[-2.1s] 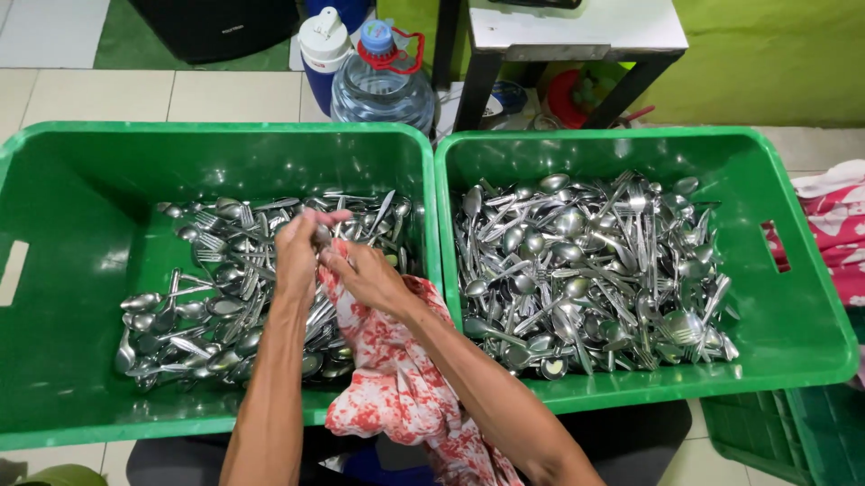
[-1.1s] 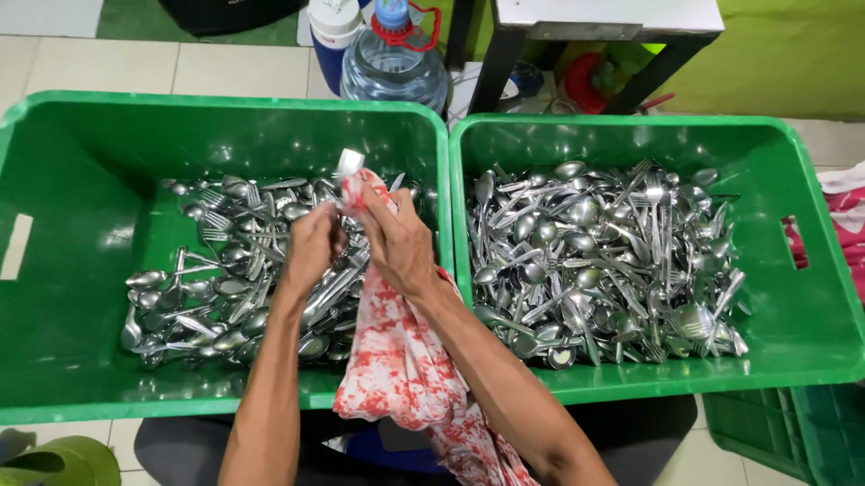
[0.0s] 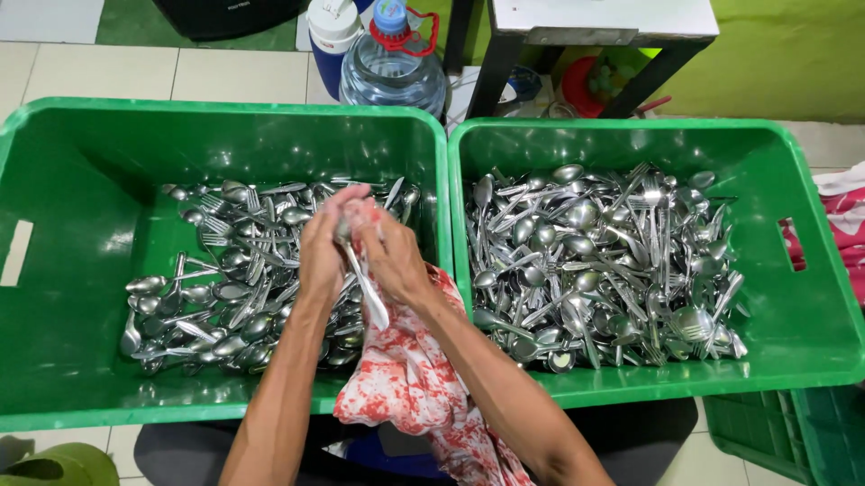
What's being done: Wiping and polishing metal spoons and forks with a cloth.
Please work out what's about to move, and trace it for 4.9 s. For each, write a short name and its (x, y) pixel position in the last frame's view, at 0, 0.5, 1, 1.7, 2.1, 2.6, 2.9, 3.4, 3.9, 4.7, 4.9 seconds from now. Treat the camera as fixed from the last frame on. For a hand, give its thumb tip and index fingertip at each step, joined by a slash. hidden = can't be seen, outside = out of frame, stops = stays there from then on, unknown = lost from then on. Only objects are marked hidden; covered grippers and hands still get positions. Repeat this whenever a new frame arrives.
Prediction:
red and white patterned cloth: (411, 364) (408, 362) (399, 368) (403, 363) (407, 365) (416, 387) (413, 377) (401, 380) (401, 377) (404, 356) (403, 350)
metal fork: (361, 274) (296, 232) (321, 235) (344, 196) (267, 245) hidden hidden hidden hidden hidden hidden
left hand: (331, 202)/(360, 186) (236, 197)/(263, 186) (301, 190)/(321, 196) (328, 222)/(345, 212) (264, 267)/(273, 254) (434, 250)/(442, 239) (234, 235)/(227, 240) (242, 257)/(237, 262) (212, 233)/(189, 228) (335, 236)/(348, 256) (336, 241)/(347, 260)
right hand: (361, 230)/(360, 237) (325, 270)/(314, 261) (325, 264)/(317, 255) (361, 225)/(354, 203) (365, 220)/(369, 219) (359, 276)/(365, 267) (355, 275)/(361, 267) (347, 278)/(351, 271) (345, 279)/(351, 272) (373, 195)/(359, 179) (384, 178)/(375, 163)

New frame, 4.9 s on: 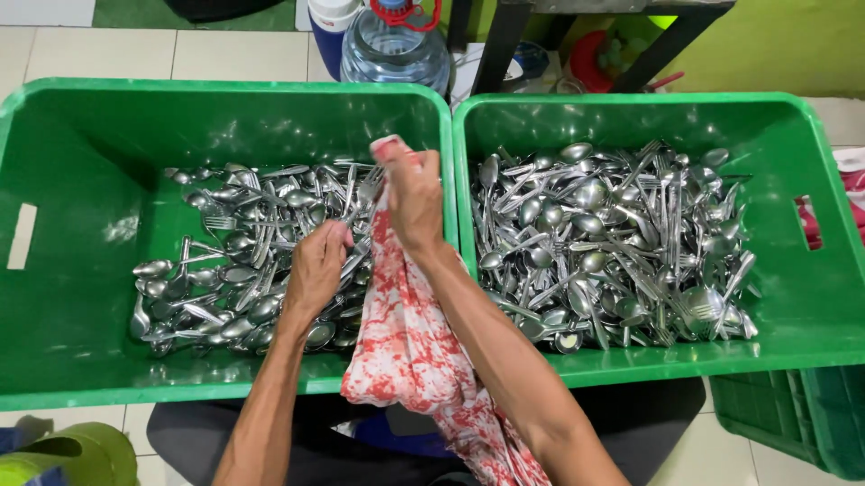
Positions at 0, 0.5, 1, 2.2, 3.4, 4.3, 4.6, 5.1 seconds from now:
metal fork: (359, 205) (345, 198) (314, 184) (354, 198) (317, 215) (347, 196) (372, 195) (344, 195)
left hand: (340, 229)/(351, 248) (325, 223)/(341, 237) (303, 220)/(323, 231) (325, 206)/(337, 191) (291, 187)/(318, 177) (344, 216)/(362, 211) (361, 218)/(377, 224) (339, 210)/(352, 224)
right hand: (387, 163)/(377, 148) (345, 199)/(332, 186) (399, 173)/(397, 162) (362, 184)/(361, 197) (343, 238)/(355, 263) (408, 167)/(407, 150) (372, 181)/(375, 171) (410, 175)/(406, 180)

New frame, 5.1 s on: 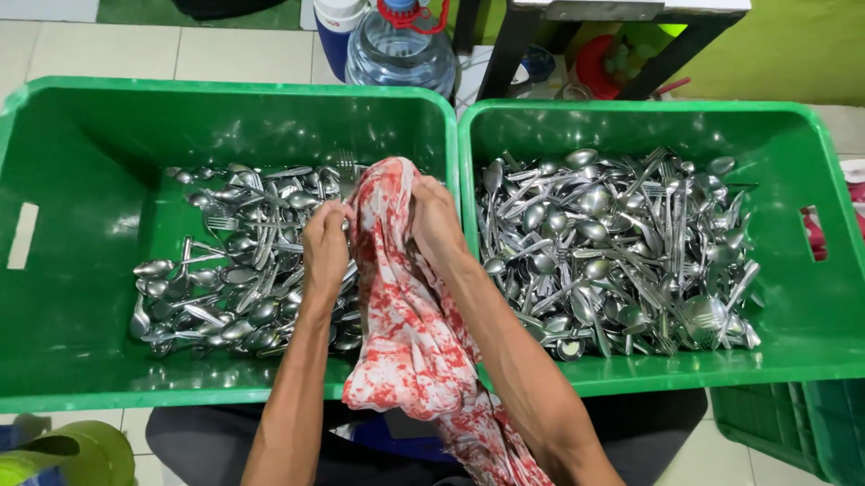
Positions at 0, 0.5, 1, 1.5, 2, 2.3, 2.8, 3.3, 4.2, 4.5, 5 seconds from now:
red and white patterned cloth: (411, 337) (411, 347) (408, 357) (409, 361) (412, 367) (412, 365) (407, 347) (410, 357) (406, 376) stops
metal fork: (346, 200) (335, 217) (293, 223) (330, 203) (314, 222) (309, 208) (372, 210) (330, 204) (775, 216) hidden hidden
left hand: (341, 214)/(353, 228) (347, 201)/(345, 209) (254, 193)/(286, 189) (310, 178)/(352, 167) (256, 177)/(281, 172) (298, 191)/(306, 174) (356, 205)/(365, 238) (321, 195)/(322, 196) (368, 209)/(383, 205) (319, 206)/(328, 201) (335, 209)/(339, 206)
right hand: (413, 180)/(409, 185) (380, 205)/(382, 208) (330, 270)/(332, 276) (336, 223)/(330, 189) (320, 257)/(328, 252) (351, 240)/(361, 247) (395, 187)/(391, 161) (345, 247)/(331, 231) (358, 301)/(364, 295) (352, 309)/(357, 298) (354, 305)/(357, 294)

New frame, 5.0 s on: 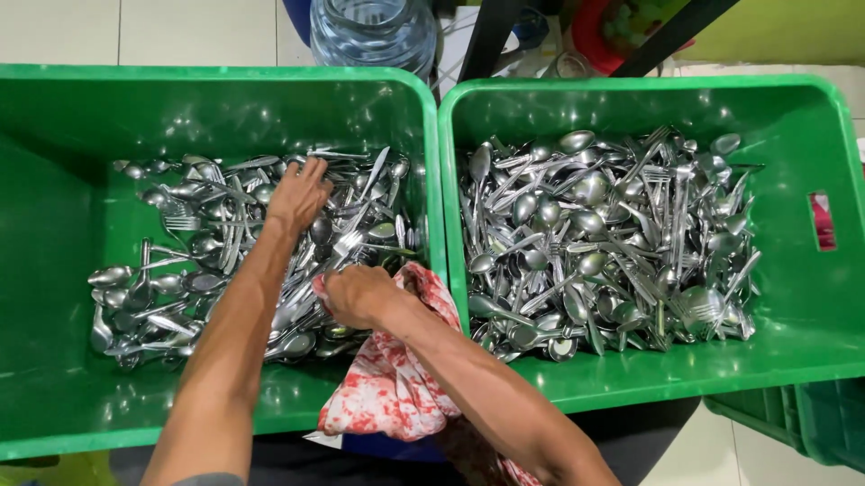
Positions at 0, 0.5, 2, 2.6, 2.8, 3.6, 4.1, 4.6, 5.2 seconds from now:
red and white patterned cloth: (395, 381) (397, 379) (398, 356) (396, 350) (397, 350) (398, 342) (398, 342) (396, 357) (400, 361)
metal spoon: hidden (128, 224) (338, 194) (313, 196) (317, 201) (339, 196) (352, 220) (338, 252) (290, 196)
left hand: (312, 191)/(316, 188) (146, 237)/(149, 236) (325, 221)/(339, 237) (305, 220)/(324, 227) (311, 220)/(325, 232) (320, 223)/(334, 218) (364, 260)/(357, 256) (319, 156)/(352, 140) (245, 153)/(266, 146)
right hand: (334, 307)/(337, 292) (326, 294)/(349, 304) (348, 166)/(346, 138) (366, 162)/(361, 146) (323, 178)/(311, 163) (372, 157)/(360, 145) (357, 159)/(354, 165) (338, 190)/(343, 202) (300, 238)/(300, 234)

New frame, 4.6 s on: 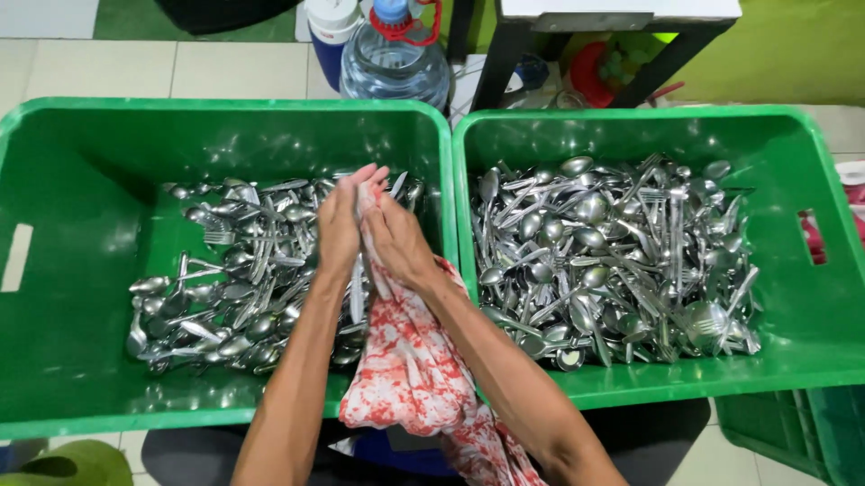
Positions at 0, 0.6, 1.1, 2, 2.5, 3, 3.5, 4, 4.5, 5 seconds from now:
red and white patterned cloth: (408, 359) (412, 368) (411, 365) (413, 370) (410, 364) (407, 358) (410, 350) (411, 355) (408, 339) (410, 361)
metal spoon: (358, 263) (318, 217) (304, 214) (296, 217) (335, 166) (344, 187) (381, 211) (385, 206) (391, 197) (335, 217)
left hand: (345, 180)/(373, 168) (281, 181)/(299, 176) (245, 180)/(258, 180) (237, 179)/(267, 183) (335, 191)/(361, 182) (333, 207)/(348, 207) (360, 224)/(376, 236) (374, 214)/(382, 221) (384, 218)/(399, 234) (337, 194)/(340, 180)
right hand: (361, 207)/(364, 220) (325, 252)/(325, 249) (360, 224)/(364, 230) (341, 253)/(348, 257) (360, 213)/(368, 223) (366, 205)/(359, 181) (430, 169)/(428, 156) (397, 177)/(402, 168) (408, 177)/(405, 163) (350, 230)/(353, 240)

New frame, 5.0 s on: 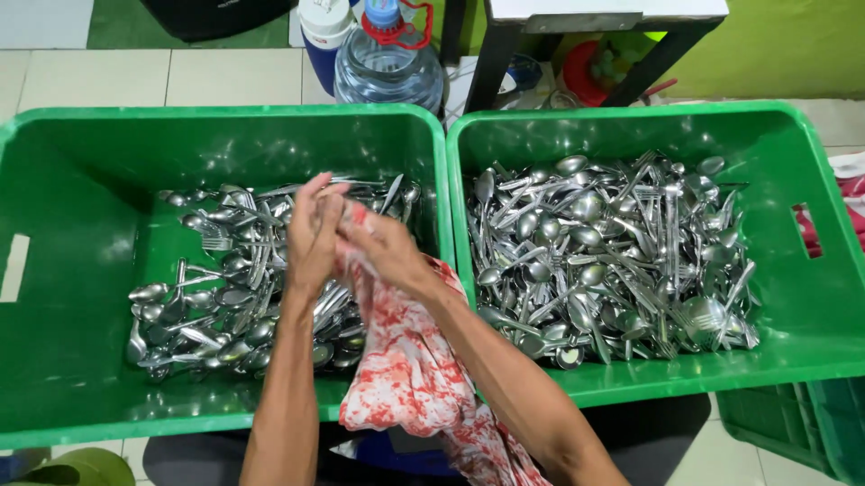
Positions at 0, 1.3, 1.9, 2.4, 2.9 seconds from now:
metal spoon: (331, 219) (305, 227) (302, 222) (304, 194) (377, 214)
left hand: (332, 196)/(335, 182) (277, 192)/(304, 182) (263, 180)/(303, 199) (296, 196)/(319, 190) (366, 227)/(375, 235)
right hand: (347, 232)/(350, 242) (322, 264)/(319, 260) (328, 257)/(323, 274) (340, 246)/(347, 272) (390, 196)/(385, 172)

